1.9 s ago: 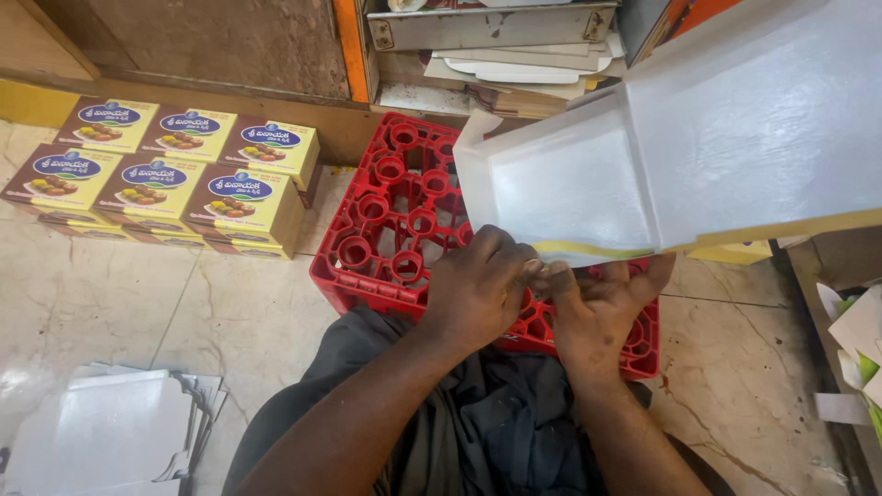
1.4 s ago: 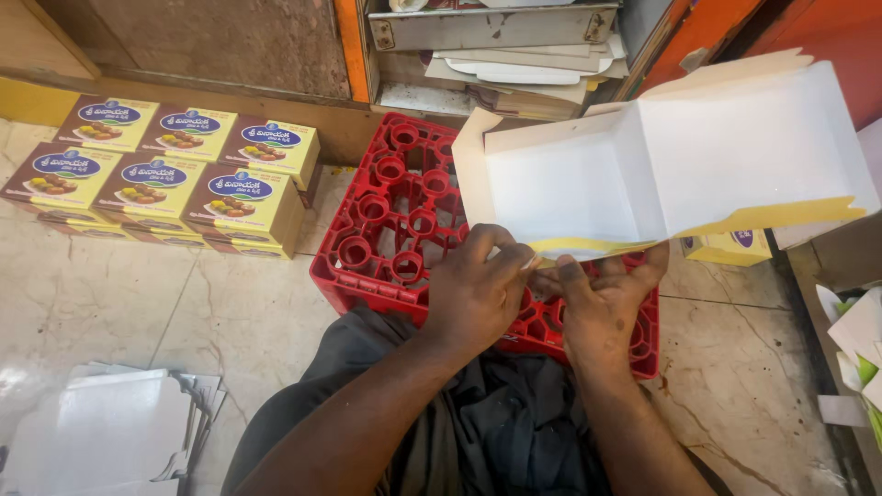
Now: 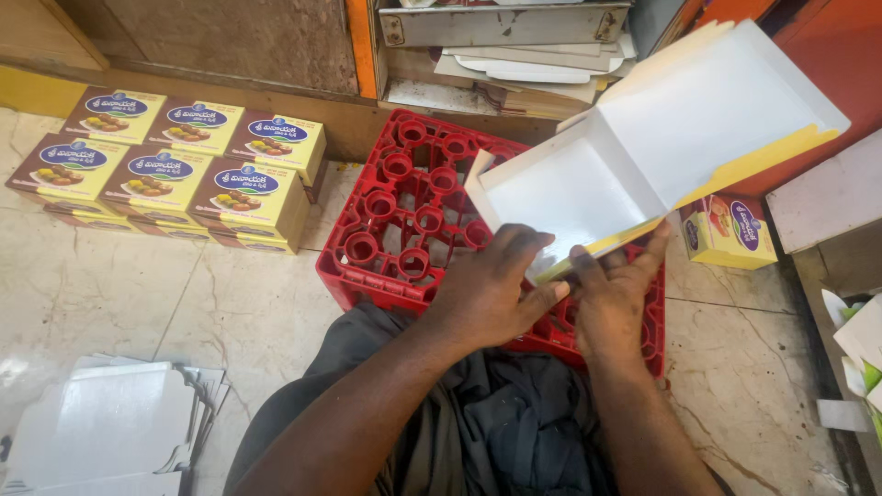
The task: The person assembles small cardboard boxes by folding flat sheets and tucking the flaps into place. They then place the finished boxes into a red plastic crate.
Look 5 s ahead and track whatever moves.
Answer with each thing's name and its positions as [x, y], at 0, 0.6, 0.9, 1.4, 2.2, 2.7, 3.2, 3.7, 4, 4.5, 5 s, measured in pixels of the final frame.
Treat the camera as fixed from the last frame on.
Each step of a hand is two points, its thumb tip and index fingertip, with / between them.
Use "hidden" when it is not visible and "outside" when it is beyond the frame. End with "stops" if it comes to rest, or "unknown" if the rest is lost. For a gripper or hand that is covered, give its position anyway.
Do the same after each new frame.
yellow and red cardboard sweet box: [627, 165] [577, 196] [502, 153] [496, 155] [506, 155] [515, 171] [513, 190] [565, 187] [562, 192] [545, 202] [544, 244]
left hand: [560, 287]/[545, 236] [521, 257]/[487, 199] [498, 230]/[437, 173] [506, 230]/[454, 183] [520, 244]/[466, 189] [521, 242]/[490, 213] [463, 198]/[423, 199] [537, 256]/[534, 200] [530, 267]/[543, 213] [530, 245]/[503, 209] [499, 240]/[500, 231]
right hand: [580, 252]/[666, 226] [629, 259]/[607, 214] [640, 245]/[664, 216] [554, 259]/[569, 255] [546, 265]/[558, 258] [571, 235]/[592, 220] [560, 261]/[624, 214] [574, 256]/[636, 209] [569, 264]/[636, 212] [557, 270]/[590, 237] [601, 262]/[616, 209]

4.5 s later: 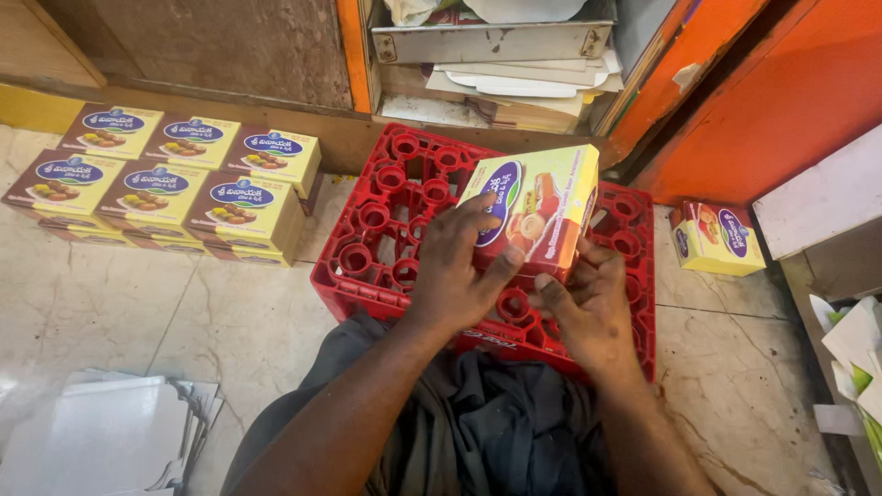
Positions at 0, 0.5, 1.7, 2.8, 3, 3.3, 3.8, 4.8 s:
yellow and red cardboard sweet box: [535, 214] [536, 254] [529, 228] [531, 249] [528, 249] [530, 249] [521, 264] [508, 269]
left hand: [520, 255]/[494, 221] [491, 251]/[492, 242] [509, 285]/[505, 240] [485, 240]/[483, 231] [513, 263]/[488, 228] [520, 300]/[545, 276] [501, 241]/[506, 221] [486, 240]/[495, 212]
right hand: [549, 279]/[580, 247] [592, 271]/[603, 219] [574, 274]/[580, 230] [587, 248]/[591, 234] [577, 257]/[612, 231] [562, 266]/[598, 216] [542, 277]/[574, 217] [538, 273]/[547, 247]

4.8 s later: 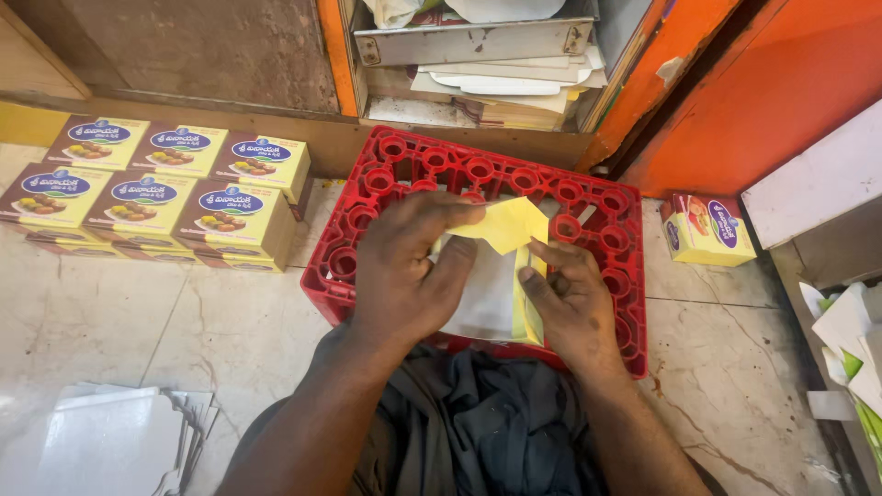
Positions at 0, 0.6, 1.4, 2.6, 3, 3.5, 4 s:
yellow and red cardboard sweet box: [493, 269] [490, 268] [483, 270] [519, 234] [524, 243] [543, 244] [550, 213]
left hand: [467, 241]/[474, 213] [510, 270]/[484, 201] [517, 267]/[503, 219] [468, 232]/[452, 237] [441, 236]/[424, 200] [476, 253]/[438, 179] [507, 263]/[491, 217]
right hand: [525, 272]/[534, 246] [522, 292]/[551, 248] [514, 297]/[539, 235] [586, 246]/[594, 229] [620, 245]/[607, 216] [632, 238]/[619, 223] [538, 269]/[593, 235]

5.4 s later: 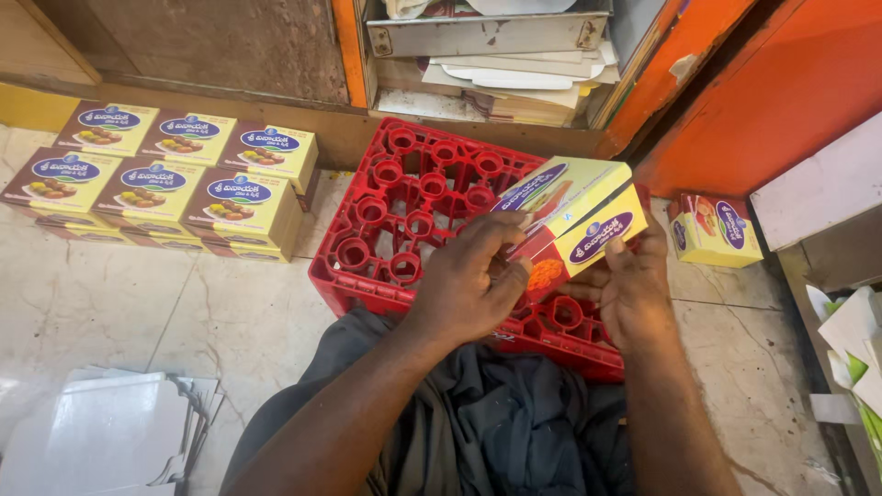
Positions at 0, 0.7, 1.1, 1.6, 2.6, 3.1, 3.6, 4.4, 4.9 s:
yellow and red cardboard sweet box: [568, 223] [569, 248] [569, 245] [570, 236] [535, 216] [529, 245] [530, 266] [558, 260] [549, 238]
left hand: [528, 264]/[521, 232] [538, 263]/[530, 256] [554, 286]/[540, 262] [546, 292]/[536, 264] [520, 241]/[497, 246] [526, 236]/[498, 221] [522, 247]/[512, 196] [544, 256]/[541, 237] [511, 276]/[510, 236]
right hand: [612, 235]/[623, 207] [634, 241]/[623, 212] [646, 243]/[662, 198] [648, 248]/[634, 225] [561, 269]/[578, 237] [552, 289]/[577, 216] [574, 298]/[583, 227] [551, 285]/[596, 221] [608, 243]/[614, 228]

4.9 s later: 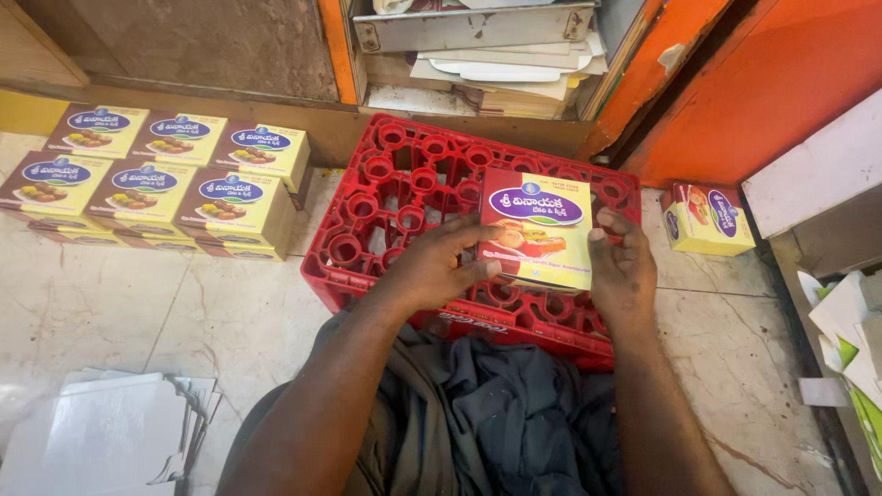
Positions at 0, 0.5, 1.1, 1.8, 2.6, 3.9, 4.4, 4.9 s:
yellow and red cardboard sweet box: [536, 230] [521, 218] [521, 215] [533, 211] [683, 257] [656, 214] stops
left hand: [497, 268]/[496, 229] [486, 252]/[483, 229] [483, 233]/[478, 215] [494, 245]/[474, 211] [505, 268]/[492, 249] [514, 278]/[497, 251] [519, 274]/[502, 250] [474, 272]/[470, 256]
right hand: [596, 234]/[602, 218] [551, 258]/[545, 231] [545, 259]/[555, 221] [590, 243]/[590, 220] [653, 273]/[692, 273] [658, 251]/[697, 251] [658, 257]/[693, 256] [683, 206]/[696, 199]

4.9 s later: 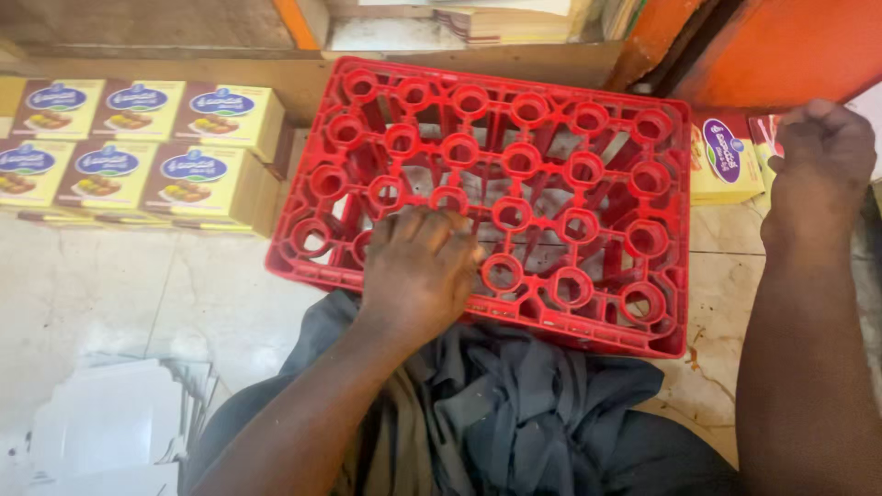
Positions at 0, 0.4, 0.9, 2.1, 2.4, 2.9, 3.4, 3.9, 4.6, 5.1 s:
flat white die-cut cardboard sheet: [103, 434] outside outside [443, 280] [465, 242] [464, 217] [441, 202] [430, 183] [414, 195] [395, 211]
left hand: [476, 252]/[469, 232] [209, 396]/[166, 408] [153, 405]/[155, 404] [404, 326]/[422, 304] [472, 367]/[467, 333] [474, 309]/[463, 305] [481, 276]/[467, 278] [481, 294]/[474, 292] [465, 289]/[445, 273] [493, 321]/[449, 318]
right hand: [793, 135]/[816, 123] [478, 260]/[496, 202] [491, 256]/[501, 235] [530, 421]/[527, 310] [525, 351]/[536, 276] [538, 298]/[549, 283] [522, 307]/[533, 285] [535, 282]/[544, 287] [553, 281]/[560, 270] [569, 294]/[578, 276]

